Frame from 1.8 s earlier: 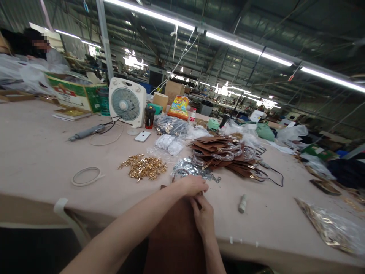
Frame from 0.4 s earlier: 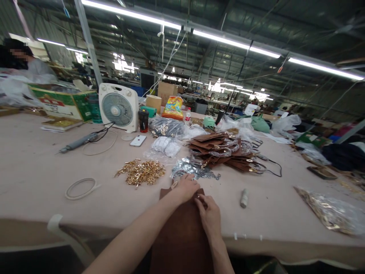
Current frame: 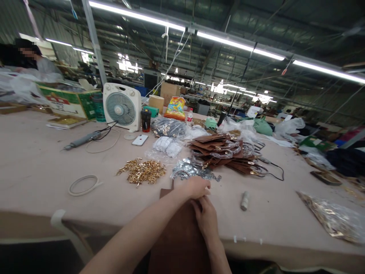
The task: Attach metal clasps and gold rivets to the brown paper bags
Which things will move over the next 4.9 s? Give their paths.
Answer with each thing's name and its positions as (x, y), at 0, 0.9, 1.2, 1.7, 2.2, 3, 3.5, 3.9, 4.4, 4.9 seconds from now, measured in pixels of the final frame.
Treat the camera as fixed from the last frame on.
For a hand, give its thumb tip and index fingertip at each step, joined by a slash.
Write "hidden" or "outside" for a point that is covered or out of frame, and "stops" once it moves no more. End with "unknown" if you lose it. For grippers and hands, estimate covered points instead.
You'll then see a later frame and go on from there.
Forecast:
brown bag panel with handle and straps: (180, 234) (186, 238) (185, 239) (183, 239) (185, 236) (190, 232) (189, 233) (189, 233) (187, 233) (186, 235)
left hand: (209, 192)/(209, 191) (198, 209)/(190, 189) (198, 209)/(189, 190) (197, 208)/(189, 193) (198, 207)/(190, 191) (174, 194)/(174, 194) (171, 190)/(174, 184) (177, 195)/(176, 190) (178, 198)/(176, 192) (178, 200)/(175, 195)
right hand: (195, 201)/(193, 197) (203, 197)/(203, 194) (201, 198)/(201, 195) (197, 200)/(197, 197) (200, 196)/(209, 188) (208, 197)/(211, 190) (210, 202)/(209, 194) (209, 201)/(208, 196) (197, 202)/(211, 188) (194, 204)/(211, 191)

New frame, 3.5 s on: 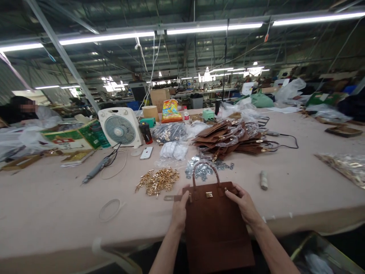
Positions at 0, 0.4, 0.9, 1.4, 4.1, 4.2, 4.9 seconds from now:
brown bag panel with handle and straps: (216, 227) (216, 227) (214, 228) (213, 229) (234, 229) (224, 227) (207, 229)
left hand: (188, 192)/(189, 186) (195, 195)/(193, 191) (196, 197)/(193, 192) (197, 199)/(193, 195) (194, 227)/(199, 207) (183, 217)/(190, 202) (180, 208)/(176, 196)
right hand: (228, 192)/(225, 185) (226, 192)/(224, 187) (215, 196)/(226, 178) (213, 198)/(226, 181) unknown

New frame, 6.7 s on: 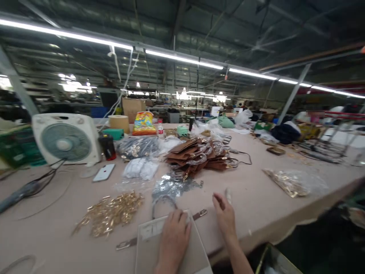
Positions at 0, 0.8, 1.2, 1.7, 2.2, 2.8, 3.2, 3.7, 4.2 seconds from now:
brown bag panel with handle and straps: (170, 255) (168, 252) (168, 249) (169, 251) (172, 269) (169, 257) (168, 258) (171, 270) (171, 270)
small silver backing plate: hidden hidden hidden hidden hidden hidden hidden (191, 188) (193, 208)
right hand: (213, 198)/(212, 194) (202, 182)/(200, 180) (197, 184)/(196, 184) (199, 184)/(197, 185) (199, 186)/(197, 185) (193, 186)/(192, 185) (190, 188)/(190, 188) (191, 189)/(190, 187) (194, 204)/(194, 203)

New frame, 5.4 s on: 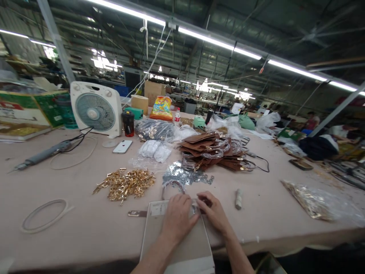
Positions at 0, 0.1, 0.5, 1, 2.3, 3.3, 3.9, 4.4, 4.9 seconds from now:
brown bag panel with handle and straps: (176, 241) (176, 238) (175, 236) (176, 244) (174, 255) stops
small silver backing plate: hidden hidden (211, 181) (212, 180) (178, 210) stops
left hand: (197, 213)/(196, 204) (197, 214)/(196, 204) (196, 214)/(196, 204) (195, 218)/(194, 202) (175, 221)/(174, 206) (176, 219)/(174, 205) (173, 205)/(172, 204) (176, 202)/(172, 204) (175, 203)/(172, 205)
right hand: (200, 199)/(199, 196) (209, 189)/(207, 186) (209, 181)/(210, 181) (210, 181)/(210, 182) (174, 206)/(177, 212) (175, 211)/(175, 213) (175, 211)/(175, 213) (177, 216)/(173, 221) (178, 217)/(173, 219)

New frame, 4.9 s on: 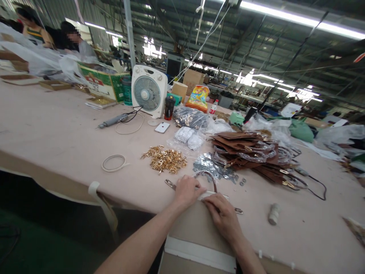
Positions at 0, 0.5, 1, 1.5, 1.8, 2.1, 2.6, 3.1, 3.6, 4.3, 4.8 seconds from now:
brown bag panel with handle and straps: (202, 233) (202, 233) (203, 227) (207, 217) (204, 223) (204, 232) (201, 231) (196, 231) stops
small silver backing plate: hidden hidden hidden hidden (234, 178) (234, 180) (219, 178) (197, 175) (189, 190) (184, 194) (184, 194)
left hand: (206, 189)/(202, 190) (206, 188)/(201, 189) (203, 198)/(208, 190) (202, 196)/(208, 188) (202, 198)/(207, 189) (202, 204)/(202, 186) (190, 204)/(190, 192) (190, 200)/(188, 196) (193, 208)/(191, 191) (194, 205)/(191, 192) (193, 204)/(190, 191)
right hand: (209, 202)/(204, 202) (207, 198)/(205, 199) (210, 199)/(208, 201) (238, 175)/(236, 176) (233, 181)/(234, 184) (233, 182)/(234, 183) unknown

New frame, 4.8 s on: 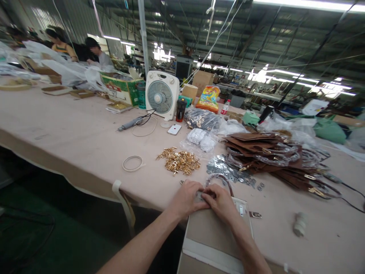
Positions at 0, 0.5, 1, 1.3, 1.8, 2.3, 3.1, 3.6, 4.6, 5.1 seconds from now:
brown bag panel with handle and straps: (216, 235) (216, 235) (221, 235) (221, 235) (223, 236) (223, 234) (222, 234) stops
gray-handled hand tool: (299, 224) (299, 224) (292, 216) (288, 211) (282, 215) (262, 200) (248, 194) (250, 200) (257, 215) (248, 204)
left hand: (210, 207)/(206, 193) (209, 206)/(205, 193) (208, 202)/(206, 190) (208, 201)/(209, 189) (244, 229)/(249, 214) (246, 224)/(248, 214) (245, 224)/(246, 214) (246, 224)/(244, 215) (250, 228)/(243, 202) (250, 228)/(242, 203)
right hand: (204, 194)/(203, 195) (203, 195)/(201, 195) (287, 200)/(305, 203) (287, 212)/(293, 206) (289, 209)/(290, 204) (275, 190)/(269, 191) (257, 175)/(251, 183) (257, 188)/(252, 196) (272, 206)/(263, 214) (260, 190)/(253, 198)

